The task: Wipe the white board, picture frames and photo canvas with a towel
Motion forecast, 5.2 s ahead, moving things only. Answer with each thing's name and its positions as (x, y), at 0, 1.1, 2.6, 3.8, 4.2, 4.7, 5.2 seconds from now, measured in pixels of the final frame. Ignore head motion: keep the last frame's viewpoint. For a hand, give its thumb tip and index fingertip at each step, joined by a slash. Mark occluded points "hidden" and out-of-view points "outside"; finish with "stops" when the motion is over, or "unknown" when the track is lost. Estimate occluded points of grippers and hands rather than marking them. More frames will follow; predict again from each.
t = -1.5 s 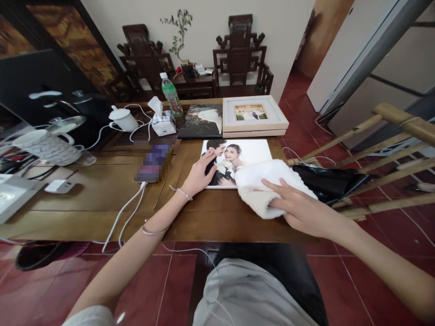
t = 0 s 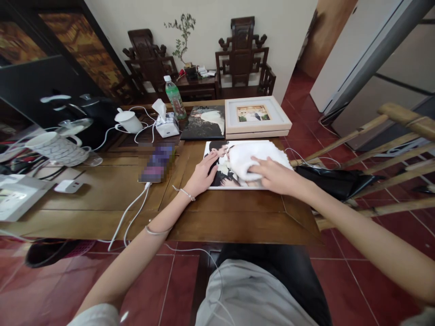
white fluffy towel: (258, 160) (259, 183) (244, 156) (249, 161) (228, 164) (266, 167) (220, 145)
left hand: (218, 166)/(222, 156) (218, 165)/(222, 155) (216, 165)/(221, 154) (216, 164)/(221, 154) (197, 153)/(209, 143) (220, 166)/(226, 162) (220, 166)/(226, 165)
right hand: (266, 177)/(245, 176) (269, 203)/(244, 201) (245, 168)/(227, 167) (253, 175)/(232, 170) (224, 184)/(210, 185) (267, 184)/(247, 179) (214, 154)/(203, 154)

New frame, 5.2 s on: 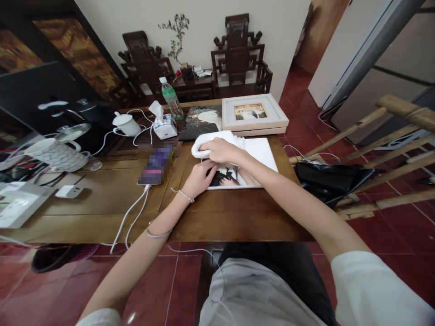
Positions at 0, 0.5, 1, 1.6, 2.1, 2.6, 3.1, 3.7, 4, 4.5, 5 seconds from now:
white fluffy towel: (217, 145) (255, 141) (274, 178) (257, 138) (269, 167) (264, 164) (259, 137) (273, 188) (258, 154) (253, 148) (254, 179)
left hand: (219, 165)/(224, 164) (218, 166)/(223, 162) (215, 165)/(219, 156) stops
right hand: (212, 153)/(202, 154) (256, 150)/(242, 151) (286, 199)/(261, 198) (266, 147)/(248, 146) (284, 185)/(261, 184) (281, 180)/(259, 180) (271, 147)/(253, 146) (288, 211)/(262, 211) (268, 167)/(247, 167) (257, 162)/(239, 161) (264, 198)/(238, 196)

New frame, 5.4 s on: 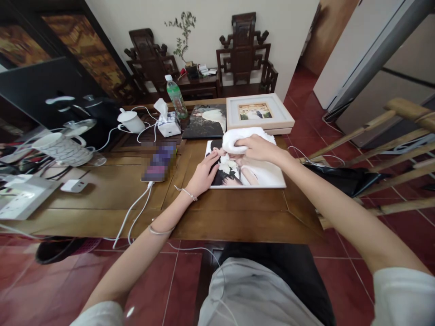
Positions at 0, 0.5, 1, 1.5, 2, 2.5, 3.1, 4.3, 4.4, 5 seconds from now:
white fluffy towel: (247, 141) (254, 172) (244, 155) (241, 143) (256, 183) (231, 151) (265, 160) (281, 181) (279, 180) (263, 141)
left hand: (219, 165)/(223, 156) (219, 164)/(222, 154) (218, 164)/(223, 152) (217, 164)/(222, 153) (217, 164)/(222, 153) (205, 153)/(213, 142) (223, 166)/(227, 158) (223, 166)/(226, 159) (223, 166)/(226, 157) (223, 167)/(225, 155)
right hand: (244, 152)/(232, 151) (260, 190)/(237, 187) (249, 170)/(232, 170) (239, 155)/(226, 155) (268, 202)/(240, 201) (230, 168)/(214, 167) (269, 176)/(249, 173) (293, 202)/(270, 203) (292, 204)/(269, 205) (267, 154)/(250, 152)

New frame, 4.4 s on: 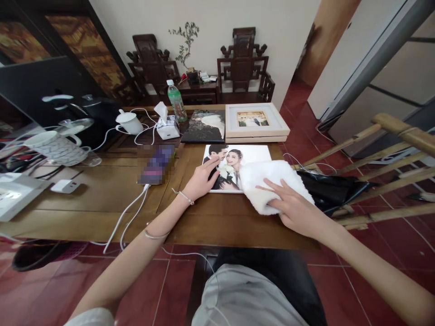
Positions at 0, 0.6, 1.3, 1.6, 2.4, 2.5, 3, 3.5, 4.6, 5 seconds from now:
white fluffy towel: (275, 186) (260, 147) (266, 176) (258, 151) (270, 194) (268, 197) (248, 147) (251, 183) (246, 174) (253, 175)
right hand: (287, 210)/(265, 211) (263, 160)/(247, 158) (278, 196)/(260, 196) (264, 162)/(247, 159) (283, 217)/(264, 219) (281, 221)/(261, 223) (246, 157)/(232, 156) (257, 204)/(235, 201) (248, 194)/(230, 192) (255, 190)/(237, 186)

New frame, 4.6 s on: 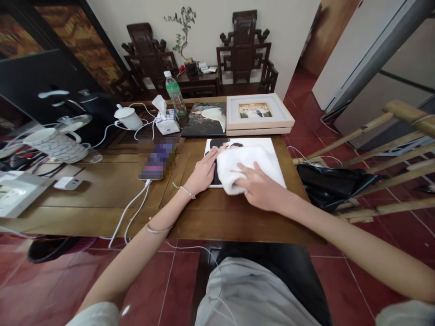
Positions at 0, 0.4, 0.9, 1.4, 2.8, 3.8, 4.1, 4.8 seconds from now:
white fluffy towel: (249, 168) (256, 169) (230, 163) (263, 160) (279, 186) (274, 171) (273, 181) (264, 140)
left hand: (215, 163)/(223, 151) (215, 164)/(222, 152) (206, 151)/(212, 141) (217, 164)/(225, 155) stops
right hand: (251, 188)/(232, 187) (258, 184)/(239, 181) (225, 183)/(213, 187) (262, 177)/(246, 174) (290, 210)/(268, 210) (284, 191)/(263, 191) (288, 201)/(265, 203) (271, 152)/(256, 150)

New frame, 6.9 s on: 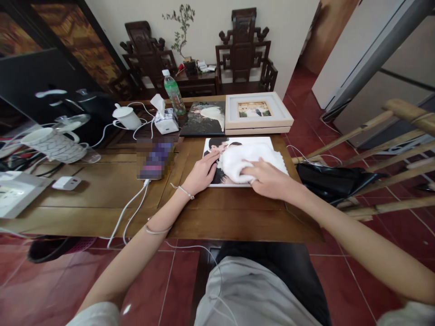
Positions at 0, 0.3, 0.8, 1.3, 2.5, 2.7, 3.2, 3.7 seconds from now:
white fluffy towel: (251, 163) (247, 140) (251, 168) (250, 159) (255, 145) (232, 141) (253, 139) (280, 185)
right hand: (254, 179)/(237, 179) (244, 152)/(232, 152) (253, 187)/(233, 184) (250, 175)/(235, 173) (253, 157)/(238, 156) (226, 147)/(215, 147) (254, 145)/(241, 145) (291, 212)/(266, 206)

